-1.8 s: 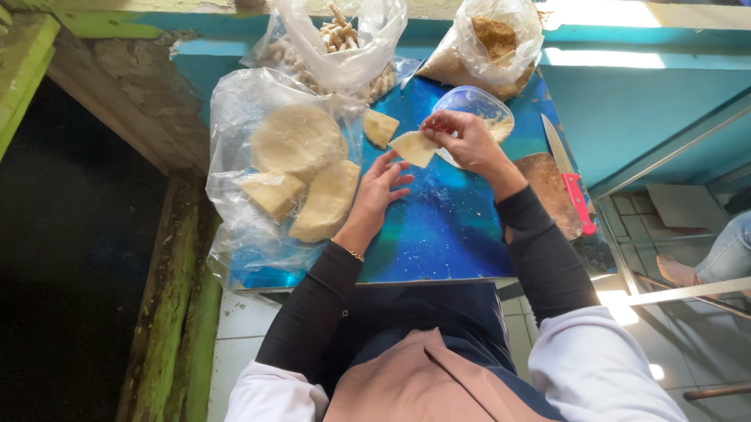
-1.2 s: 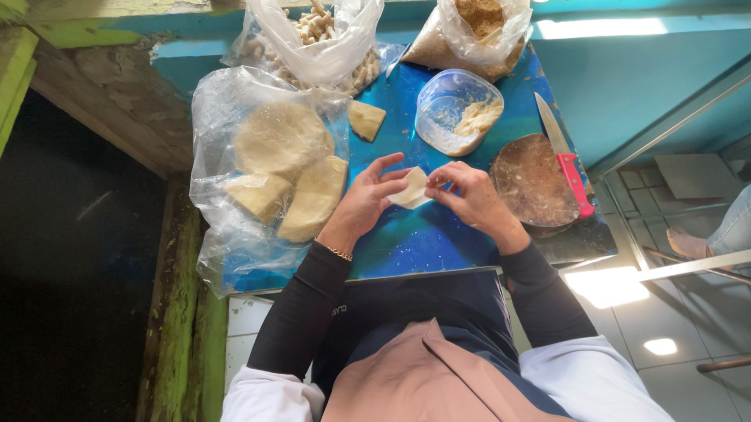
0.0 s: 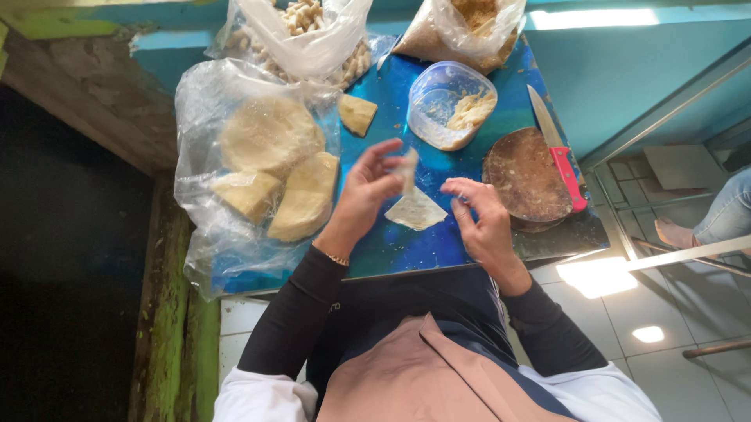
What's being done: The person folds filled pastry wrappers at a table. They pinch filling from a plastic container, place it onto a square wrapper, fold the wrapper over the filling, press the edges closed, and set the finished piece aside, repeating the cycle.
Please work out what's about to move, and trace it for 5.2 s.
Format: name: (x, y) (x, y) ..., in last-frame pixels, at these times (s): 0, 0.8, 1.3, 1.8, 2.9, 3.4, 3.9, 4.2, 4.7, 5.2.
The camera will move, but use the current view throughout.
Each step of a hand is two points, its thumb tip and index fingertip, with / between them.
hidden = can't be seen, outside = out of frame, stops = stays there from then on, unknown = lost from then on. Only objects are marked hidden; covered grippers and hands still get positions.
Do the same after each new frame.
thin pastry wrapper: (407, 171) (414, 211) stops
left hand: (400, 180)/(399, 142) (400, 235)/(407, 211) (394, 241)/(403, 228) (392, 236)/(402, 229) (396, 239)/(405, 222) stops
right hand: (455, 206)/(446, 187) (419, 227)/(418, 201) (471, 165)/(467, 136) (466, 140)/(460, 142) (448, 191)/(422, 183) (446, 184)/(419, 180) (442, 204)/(431, 205) (426, 198)/(420, 199) (445, 194)/(425, 188) (463, 144)/(456, 125)

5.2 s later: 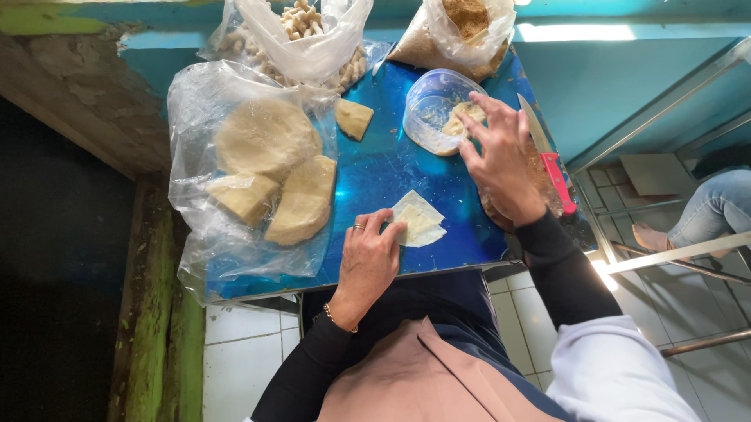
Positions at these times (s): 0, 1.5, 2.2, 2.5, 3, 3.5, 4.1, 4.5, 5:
small white plastic spoon: hidden hidden hidden (483, 28) (497, 24) (493, 28) (488, 32) (448, 184) (434, 218)
right hand: (456, 150)/(449, 131) (487, 114)/(469, 114) (480, 21)/(474, 26) (509, 20)/(501, 24) (525, 15)/(518, 21) (481, 34)/(476, 38) (524, 33)/(516, 35) (484, 168)/(475, 171) (459, 217)/(453, 213)

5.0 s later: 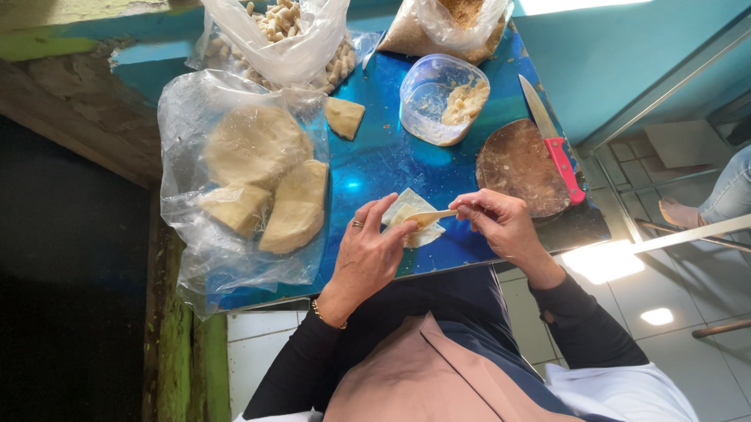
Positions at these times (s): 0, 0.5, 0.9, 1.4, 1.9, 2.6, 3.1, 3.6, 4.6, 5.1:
small white plastic spoon: (432, 216) (441, 209) (485, 49) (463, 20) hidden hidden (455, 13) stops
left hand: (399, 241)/(414, 223) (379, 241)/(383, 228) (389, 245)/(384, 234) (396, 242)/(387, 236) (391, 237)/(384, 236) (401, 241)/(397, 229) (409, 246)/(405, 236) (401, 226)/(398, 220) (402, 218)/(400, 218) (406, 216)/(402, 212)
right hand: (462, 210)/(455, 205) (479, 191)/(470, 193) (537, 38)/(527, 42) (475, 44)/(472, 41) (436, 230)/(442, 226) (439, 232)/(444, 225) (428, 245)/(428, 221) (414, 230)/(415, 223) (415, 216)/(419, 208) (415, 215)/(417, 210)

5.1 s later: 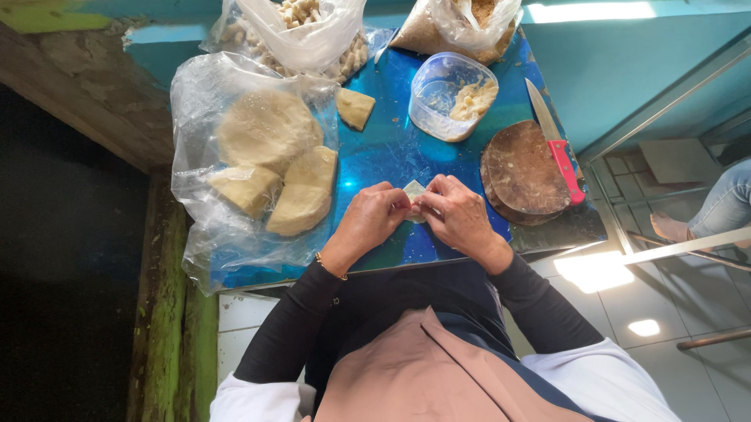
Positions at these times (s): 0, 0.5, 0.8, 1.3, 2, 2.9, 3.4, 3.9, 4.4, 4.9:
small white plastic spoon: (467, 13) (467, 13) (467, 13) (467, 13) (467, 13) (467, 13) (480, 10) (491, 7) (457, 124) (433, 197)
left hand: (408, 210)/(404, 206) (403, 205)/(402, 200) (408, 198)/(403, 194) (410, 183)/(404, 182) (390, 185)/(387, 187) (402, 230)/(408, 212) (404, 241)/(413, 217) (400, 235)/(408, 214) (387, 206)/(393, 190) (396, 211)/(413, 199)
right hand: (417, 210)/(419, 205) (420, 205)/(420, 200) (420, 202)/(422, 197) (420, 192)/(415, 174) unknown

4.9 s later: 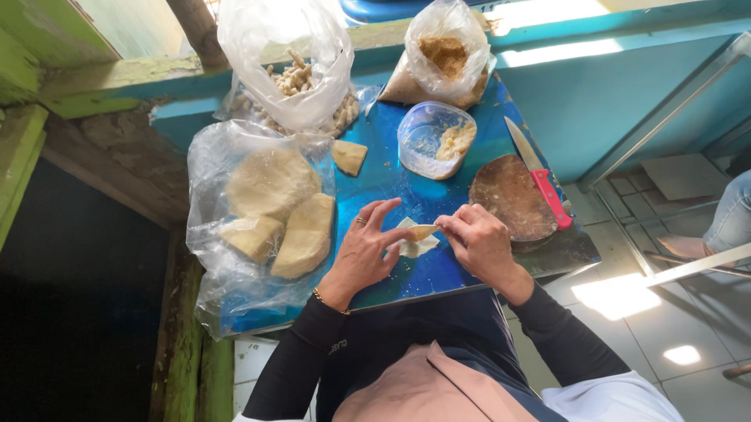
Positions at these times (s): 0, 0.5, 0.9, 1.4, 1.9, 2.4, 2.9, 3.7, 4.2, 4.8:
thin pastry wrapper: (415, 241) (415, 241) (415, 241) (415, 241) (411, 239) (409, 238) (408, 234) (409, 231) stops
small white plastic spoon: (425, 231) (425, 230) (437, 210) (445, 138) (452, 74) stops
left hand: (396, 247)/(411, 234) (395, 248)/(408, 239) (396, 250)/(406, 235) (391, 250)/(387, 243) (391, 246)/(384, 241) (398, 243)/(391, 236) (404, 253)/(401, 244) (400, 235)/(398, 229) stops
right hand: (441, 229)/(438, 224) (448, 232)/(440, 224) (459, 205)/(457, 202) (464, 62)/(459, 52) (435, 243)/(440, 240) (424, 239)/(430, 231) (415, 260)/(412, 241) (412, 241)/(411, 237) (412, 233)/(417, 227) (412, 233)/(416, 229)

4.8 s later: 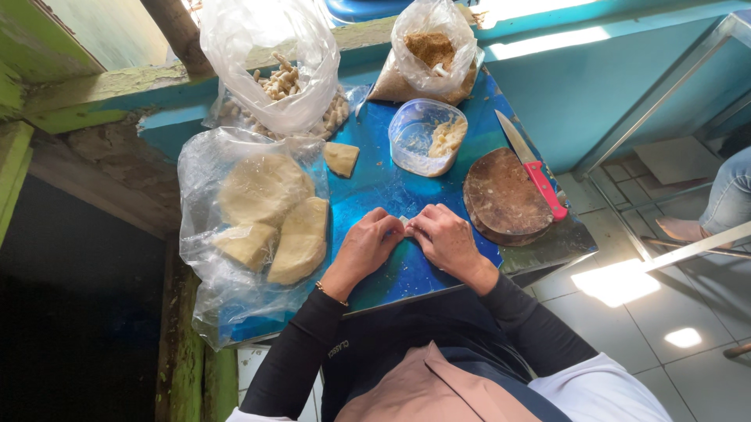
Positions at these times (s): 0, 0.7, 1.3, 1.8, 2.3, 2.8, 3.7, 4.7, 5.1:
thin pastry wrapper: (406, 225) (408, 228) (396, 218) (453, 26) hidden hidden hidden hidden hidden
thin pastry wrapper: hidden hidden hidden hidden hidden (353, 138) (414, 198) (407, 235) (407, 235)
left hand: (401, 234)/(399, 232) (402, 234)/(400, 231) (395, 225)/(392, 211) (391, 202)/(390, 203) (396, 219)/(391, 216) (388, 210)/(384, 211) (378, 162)/(386, 152) (395, 259)/(391, 250) (398, 260)/(392, 250)
right hand: (409, 232)/(413, 228) (410, 237)/(411, 228) (410, 232)/(403, 215) (427, 62)/(428, 43) (346, 168)/(350, 158) (359, 126)/(358, 126) (425, 185)/(419, 182) (440, 219)/(431, 202) (449, 164)/(442, 158)

